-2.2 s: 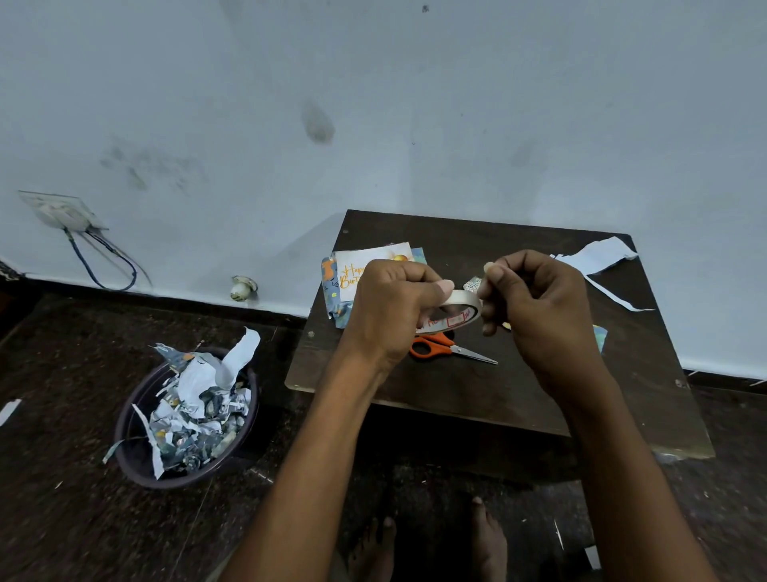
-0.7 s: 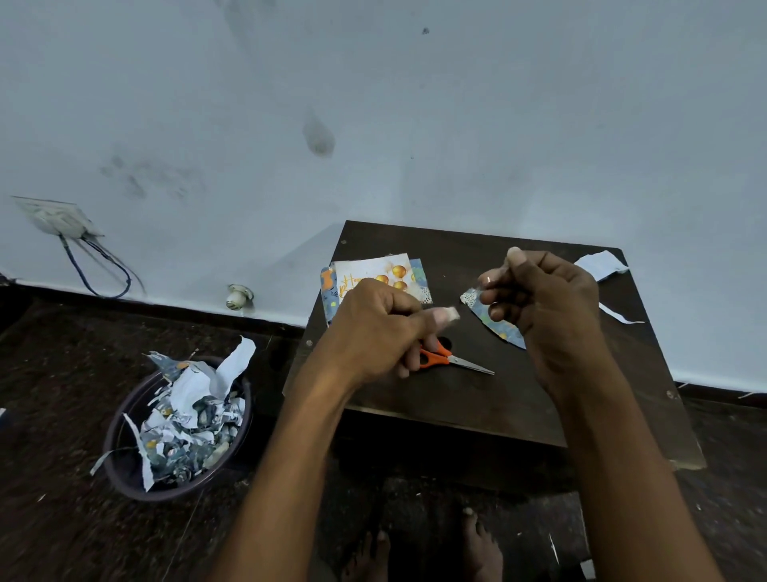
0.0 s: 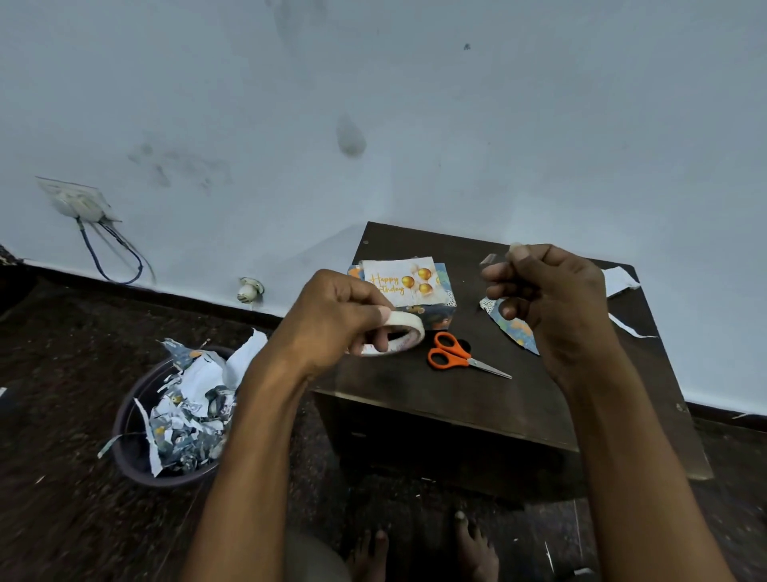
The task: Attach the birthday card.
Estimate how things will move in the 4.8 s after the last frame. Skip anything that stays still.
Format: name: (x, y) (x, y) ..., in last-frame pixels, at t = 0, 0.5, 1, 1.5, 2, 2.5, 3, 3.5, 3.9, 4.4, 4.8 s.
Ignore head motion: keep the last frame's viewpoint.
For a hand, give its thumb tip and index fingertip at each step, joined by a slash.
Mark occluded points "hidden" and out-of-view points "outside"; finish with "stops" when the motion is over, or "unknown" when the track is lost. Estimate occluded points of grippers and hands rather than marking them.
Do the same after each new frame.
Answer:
roll of clear tape: (391, 332) (415, 336) (396, 336) (401, 360) stops
strip of clear tape: (490, 260) (481, 266) (479, 268) (474, 270) (458, 280) (434, 298) (442, 297) (437, 295) (435, 298) (423, 298) (415, 298)
left hand: (393, 314)/(391, 326) (397, 318)/(411, 333) (363, 308)/(375, 322) (381, 341)/(372, 351) (394, 334)/(366, 319) (420, 317)/(446, 301) (431, 303)/(431, 301) (425, 306)/(413, 298) (419, 313)/(407, 303) (396, 308)/(386, 298) (384, 312)/(378, 299)
right hand: (516, 250)/(507, 266) (506, 253)/(498, 271) (503, 255)/(495, 274) (496, 257)/(488, 272) (476, 264)/(470, 279) (451, 275)/(450, 294) (463, 273)/(461, 289) (464, 278)/(462, 292) (464, 280)/(461, 293) (464, 278)/(462, 289) (460, 277)/(456, 287)

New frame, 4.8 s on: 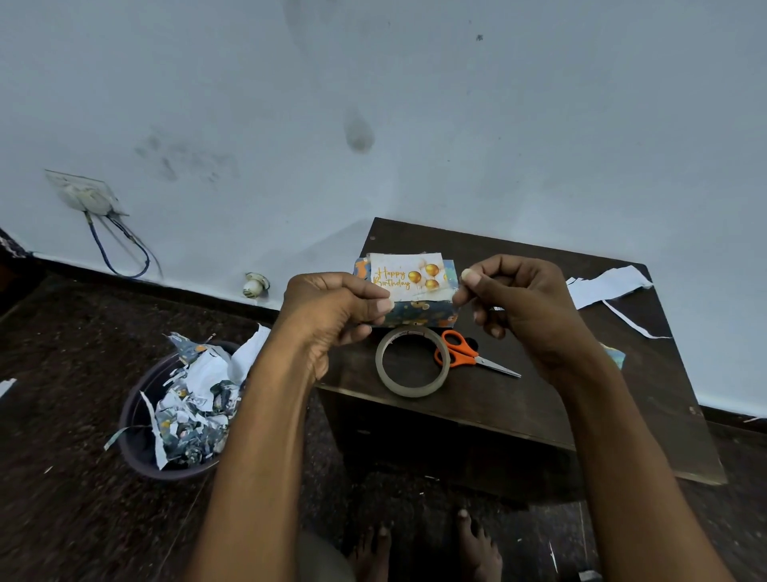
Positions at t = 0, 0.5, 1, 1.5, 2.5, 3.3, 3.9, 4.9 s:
strip of clear tape: (424, 295) (415, 287) (413, 287) (406, 289) (439, 273) (437, 279) (438, 283) hidden
left hand: (392, 309)/(387, 296) (379, 296)/(371, 284) (376, 298)/(375, 286) (373, 299)/(373, 290) (409, 274)/(415, 270) (403, 280)/(412, 275) (406, 279)/(411, 275) (374, 279)/(387, 275)
right hand: (470, 274)/(466, 285) (460, 273)/(454, 274) (455, 285)/(447, 294) (433, 282)/(447, 294) (466, 264)/(474, 275) (459, 278)/(466, 287) (469, 281)/(464, 277) (432, 279)/(422, 273)

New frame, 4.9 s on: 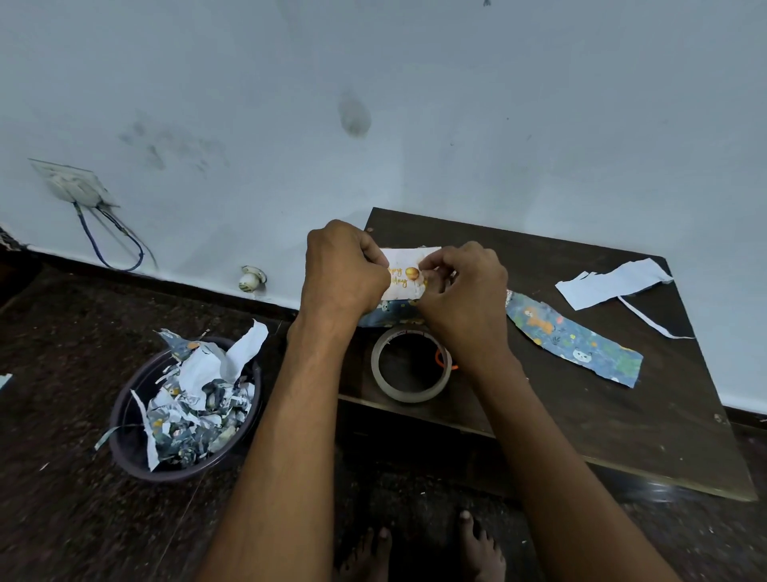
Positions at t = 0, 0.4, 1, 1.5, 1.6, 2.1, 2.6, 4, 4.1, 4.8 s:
roll of clear tape: (411, 365) (411, 365) (411, 365) (411, 365) (411, 365) (419, 361) (431, 362) (493, 499) (495, 501) (480, 488)
left hand: (369, 274)/(383, 270) (360, 269)/(366, 262) (354, 264)/(368, 255) (354, 261)/(365, 254) (354, 262)/(363, 254) (428, 365)/(420, 368) (437, 392)/(444, 383) (503, 495)/(489, 500) (506, 497)/(492, 494) (485, 473)/(488, 488)
right hand: (432, 274)/(422, 268) (407, 279)/(413, 283) (392, 295)/(375, 273) (421, 292)/(400, 272) (429, 284)/(412, 268) (506, 336)/(488, 319) (476, 366)/(476, 340) (545, 520)/(524, 536) (550, 528)/(522, 540) (557, 554)/(498, 552)

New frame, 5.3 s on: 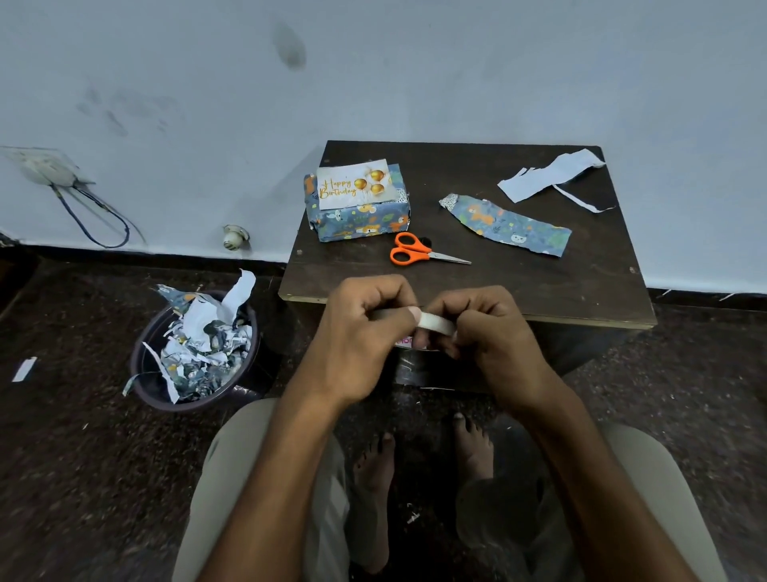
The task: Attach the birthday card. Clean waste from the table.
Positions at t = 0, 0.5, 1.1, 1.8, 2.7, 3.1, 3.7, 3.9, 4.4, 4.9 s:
roll of clear tape: (422, 328) (430, 330) (438, 324) (454, 314) (452, 313) (445, 323) (417, 306) (425, 301) (421, 296) (434, 300)
left hand: (421, 313)/(416, 336) (410, 330)/(444, 345) (414, 326)/(447, 345) (421, 336)/(480, 328) (432, 309)/(441, 354) (446, 306)/(430, 354) (409, 307)/(414, 336) (431, 303)/(431, 334) (434, 313)/(437, 332) (430, 316)/(431, 339)
right hand: (449, 334)/(416, 343) (442, 276)/(457, 339) (439, 267)/(446, 319) (471, 268)/(486, 297) (461, 256)/(463, 320) (447, 260)/(451, 328) (432, 267)/(432, 284) (441, 271)/(440, 273) (444, 286)/(441, 286) (454, 277)/(453, 279)

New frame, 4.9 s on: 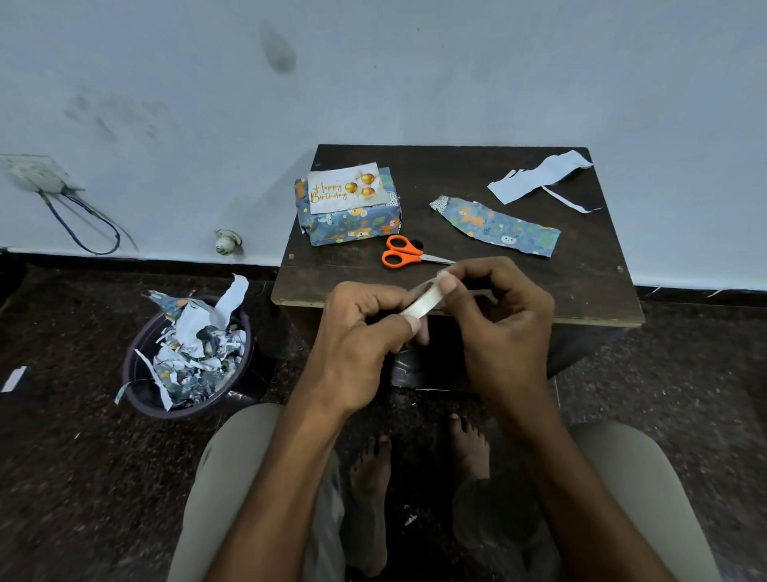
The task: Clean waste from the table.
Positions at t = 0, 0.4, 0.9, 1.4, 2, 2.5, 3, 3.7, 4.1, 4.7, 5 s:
roll of clear tape: (425, 302) (399, 326) (408, 334) (398, 335) (392, 340) (386, 341) (389, 337) (393, 327) (418, 301) (416, 294) (415, 295)
left hand: (421, 318)/(423, 341) (394, 280)/(358, 326) (426, 288)/(400, 333) (412, 292)/(375, 325) (408, 301)/(389, 323) (397, 298)/(371, 310) (401, 300)/(375, 320) (384, 287)/(387, 305) (414, 279)/(427, 302) (439, 312)/(450, 292) (448, 319)/(457, 296)
right hand: (445, 279)/(444, 281) (438, 317)/(417, 321) (435, 317)/(410, 343) (430, 330)/(398, 343) (430, 345)/(397, 351) (422, 334)/(382, 346) (427, 356)/(386, 346) (413, 297)/(425, 288) (428, 286)/(431, 274) (445, 280)/(441, 275) (445, 281)/(439, 280)

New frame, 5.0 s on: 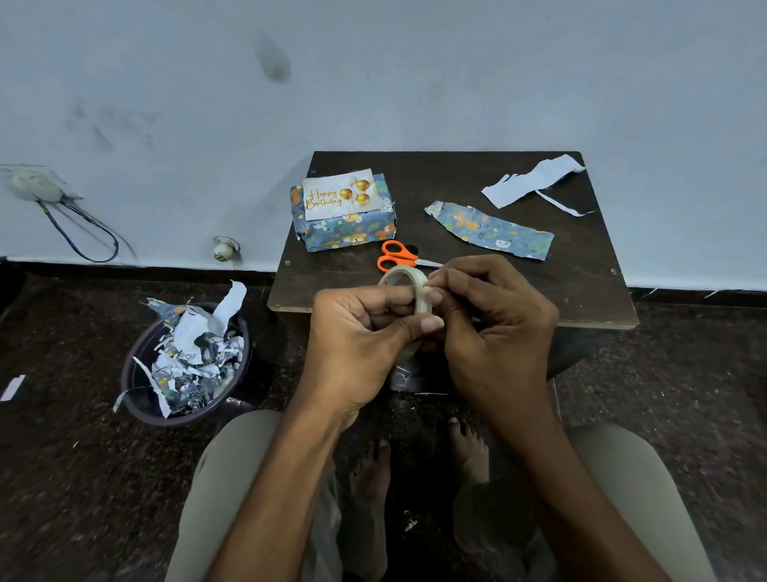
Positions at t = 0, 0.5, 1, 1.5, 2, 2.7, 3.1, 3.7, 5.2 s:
roll of clear tape: (407, 300) (404, 292) (404, 299) (402, 294) (402, 293) (396, 282) (444, 242) (492, 261) (480, 275)
wrapped gift box with birthday card: (343, 210) (343, 210) (343, 210) (343, 210) (343, 210) (343, 210) (343, 210) (343, 210) (359, 161)
left hand: (440, 324)/(448, 301) (432, 313)/(433, 281) (437, 324)/(450, 304) (433, 316)/(436, 272) (437, 314)/(441, 283) (415, 310)/(437, 294) (423, 299)/(434, 284) (359, 245)/(356, 214) (352, 188)/(323, 134)
right hand: (437, 286)/(432, 285) (431, 284)/(429, 275) (437, 292)/(437, 293) (434, 286)/(433, 284) (440, 297)/(432, 292) (417, 285)/(451, 274) (457, 267)/(475, 233) (489, 291)/(478, 271) (368, 183)/(388, 120)

